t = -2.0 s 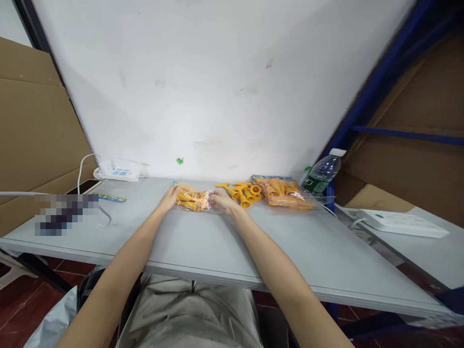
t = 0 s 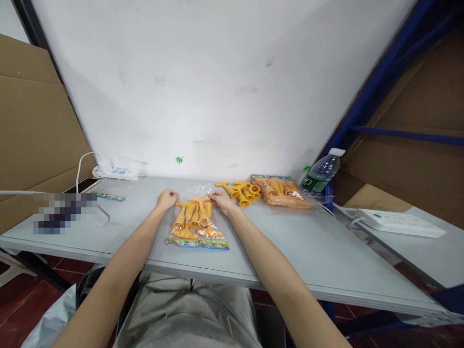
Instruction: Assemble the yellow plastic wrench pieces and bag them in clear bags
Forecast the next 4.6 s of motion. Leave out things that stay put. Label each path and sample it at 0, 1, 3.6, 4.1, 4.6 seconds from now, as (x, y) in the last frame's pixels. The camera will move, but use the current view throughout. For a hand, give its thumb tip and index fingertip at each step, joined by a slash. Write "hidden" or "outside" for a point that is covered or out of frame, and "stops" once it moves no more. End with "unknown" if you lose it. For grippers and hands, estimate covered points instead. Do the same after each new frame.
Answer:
clear bag of yellow plastic pieces with colorful header: (196, 220) (194, 218) (233, 184) (255, 184) (280, 185)
right hand: (205, 194)/(210, 195) (214, 196)/(212, 199) (244, 179)/(244, 179) unknown

